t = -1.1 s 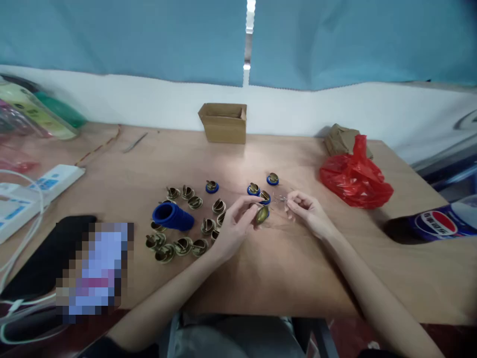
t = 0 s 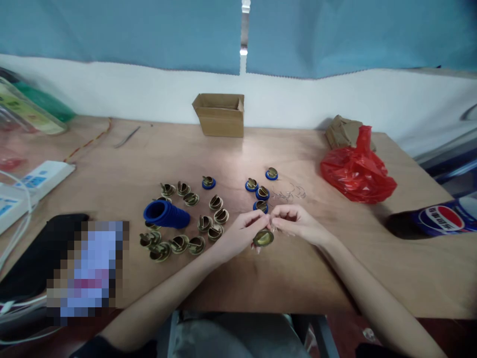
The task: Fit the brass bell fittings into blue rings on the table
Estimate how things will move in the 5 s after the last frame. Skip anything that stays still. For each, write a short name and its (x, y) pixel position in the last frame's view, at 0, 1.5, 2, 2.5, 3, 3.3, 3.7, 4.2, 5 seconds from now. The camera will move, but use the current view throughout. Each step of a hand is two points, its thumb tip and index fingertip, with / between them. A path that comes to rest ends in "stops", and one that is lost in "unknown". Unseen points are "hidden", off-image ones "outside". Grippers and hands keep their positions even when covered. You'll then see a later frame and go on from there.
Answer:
brass bell fitting: (263, 237) (260, 215) (261, 215) (259, 214) (260, 216) (258, 214) (260, 217) (267, 229) (265, 233)
left hand: (273, 215)/(269, 231) (257, 201)/(257, 213) (259, 206)/(261, 215) (256, 207)/(259, 216) (257, 208)/(260, 217) (251, 200)/(257, 209) (257, 202)/(258, 213) (271, 215)/(276, 224) (269, 210)/(275, 220)
right hand: (270, 220)/(271, 228) (271, 218)/(271, 223) (268, 217)/(270, 221) (264, 219)/(267, 225) (265, 220)/(268, 226) (269, 218)/(268, 217) (269, 214)/(277, 216) (281, 215)/(286, 214) (283, 196)/(285, 205)

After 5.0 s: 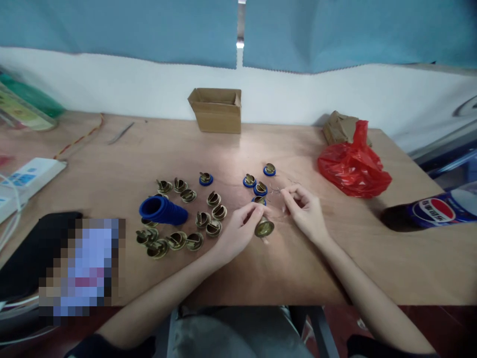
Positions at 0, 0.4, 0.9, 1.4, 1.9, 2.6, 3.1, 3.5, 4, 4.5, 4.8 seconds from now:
brass bell fitting: (264, 228) (261, 220) (276, 227) (223, 261) (199, 254) (238, 241) (239, 237) (242, 240) (239, 232) stops
blue ring: hidden hidden hidden (152, 206) (150, 203) (237, 242) (239, 236) (241, 237) (238, 231) stops
left hand: (268, 205)/(274, 215) (278, 223)/(279, 220) (285, 240)/(285, 214) (231, 268)/(228, 249) (209, 259)/(201, 241) (233, 253)/(223, 222) (231, 239)/(225, 223) (233, 239)/(223, 239) (236, 240)/(226, 233) (237, 240)/(225, 233) (240, 241)/(228, 230)
right hand: (282, 191)/(284, 200) (279, 191)/(284, 203) (279, 191)/(282, 195) (169, 221)/(181, 185) (153, 212)/(165, 183) (242, 250)/(244, 228) (253, 234)/(255, 219) (251, 236)/(256, 219) (249, 235)/(255, 217) (249, 235)/(256, 216) (254, 237)/(254, 219)

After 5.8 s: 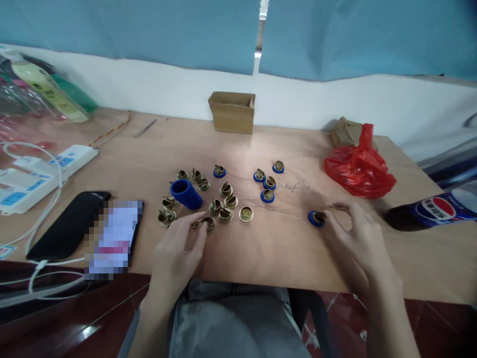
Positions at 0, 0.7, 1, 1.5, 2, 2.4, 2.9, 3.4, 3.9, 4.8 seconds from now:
brass bell fitting: (247, 214) (251, 213) (256, 197) (263, 205) (261, 210) (261, 210) (261, 211) (257, 216) (258, 217) (255, 212)
left hand: (205, 226)/(205, 215) (246, 214)/(250, 219) (254, 198)/(255, 186) (265, 210)/(266, 199) (267, 221)/(267, 204) (266, 220)/(267, 206) (262, 212)/(267, 206) (256, 205)/(261, 208) (256, 209)/(260, 210) (260, 214)/(256, 208)
right hand: (328, 213)/(331, 207) (276, 200)/(280, 198) (280, 199)/(284, 206) (275, 203)/(278, 213) (271, 208)/(274, 214) (268, 214)/(274, 217) (268, 217)/(272, 219) (259, 223)/(264, 232) (259, 224)/(261, 236) (265, 214)/(272, 217)

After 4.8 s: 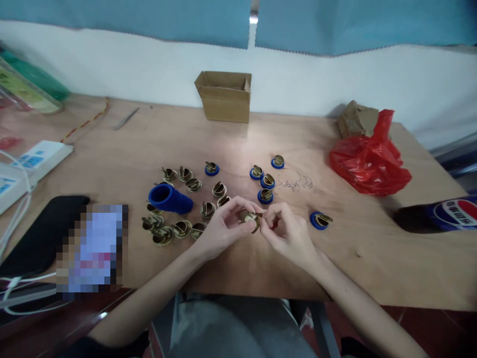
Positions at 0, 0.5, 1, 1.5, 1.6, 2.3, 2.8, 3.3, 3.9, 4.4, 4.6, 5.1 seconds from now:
blue ring: hidden hidden hidden hidden (160, 193) (160, 194) (160, 194) (256, 222) (254, 226) (259, 215) (256, 216) (256, 219)
left hand: (256, 223)/(252, 215) (261, 231)/(260, 214) (254, 232)/(265, 209) (190, 206)/(173, 176) (182, 201)/(162, 175) (173, 195)/(143, 175) (171, 195)/(149, 177) (262, 231)/(261, 213) (258, 232)/(257, 213) (252, 218)/(257, 211) (251, 217)/(256, 215) (249, 219)/(253, 219)
right hand: (263, 220)/(270, 225) (277, 207)/(284, 210) (256, 231)/(262, 234) (256, 227)/(264, 229) (256, 228)/(264, 229) (259, 228)/(265, 226) (258, 230)/(264, 227) (262, 234)/(264, 219) (262, 226)/(261, 224) (270, 222)/(261, 220) (268, 227)/(257, 224) (264, 219)/(258, 217)

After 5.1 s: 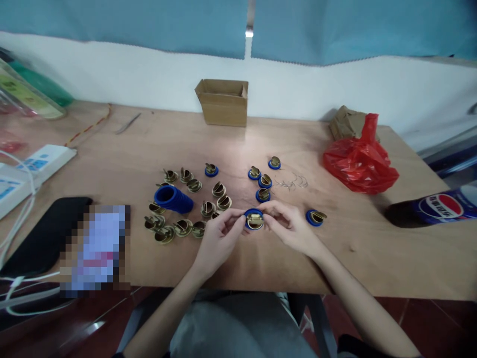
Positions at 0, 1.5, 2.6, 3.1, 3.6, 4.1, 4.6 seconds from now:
brass bell fitting: (254, 221) (256, 214) (277, 206) (287, 206) stops
blue ring: (253, 216) (251, 210) (276, 208) (285, 208) stops
blue ring: hidden hidden hidden (165, 193) (165, 193) (164, 191) (224, 200)
left hand: (247, 216)/(251, 216) (249, 217)/(251, 219) (249, 224)/(250, 228) (251, 227)/(254, 228) (168, 210)/(151, 181) (171, 199)/(157, 177) (229, 203)/(225, 189)
right hand: (261, 216)/(256, 213) (260, 213)/(257, 209) (283, 200)/(283, 205) (288, 202)/(291, 208) (284, 201)/(284, 206) stops

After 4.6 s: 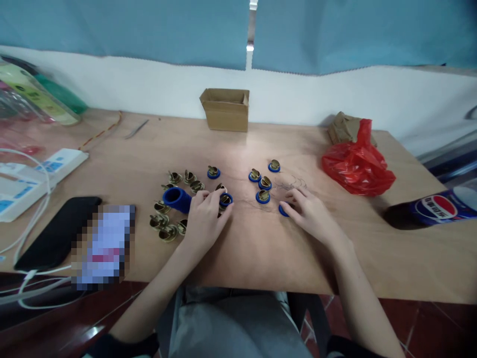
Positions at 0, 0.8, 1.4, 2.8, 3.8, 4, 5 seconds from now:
brass bell fitting: (224, 200) (254, 205) (250, 216) (254, 211) (253, 215) (255, 211) (255, 206)
blue ring: (225, 201) (254, 205) (252, 213) (254, 206) (253, 211) (255, 209) (254, 205)
left hand: (230, 204)/(227, 191) (248, 205)/(251, 204) (244, 217)/(254, 216) (246, 207)/(253, 201) (246, 207)/(253, 211) (248, 208)/(256, 205) (250, 210)/(254, 203)
right hand: (283, 203)/(286, 205) (265, 208)/(264, 202) (254, 218)/(247, 215) (263, 209)/(257, 208) (261, 211)/(258, 217) (262, 206)/(260, 211) (262, 206)/(257, 202)

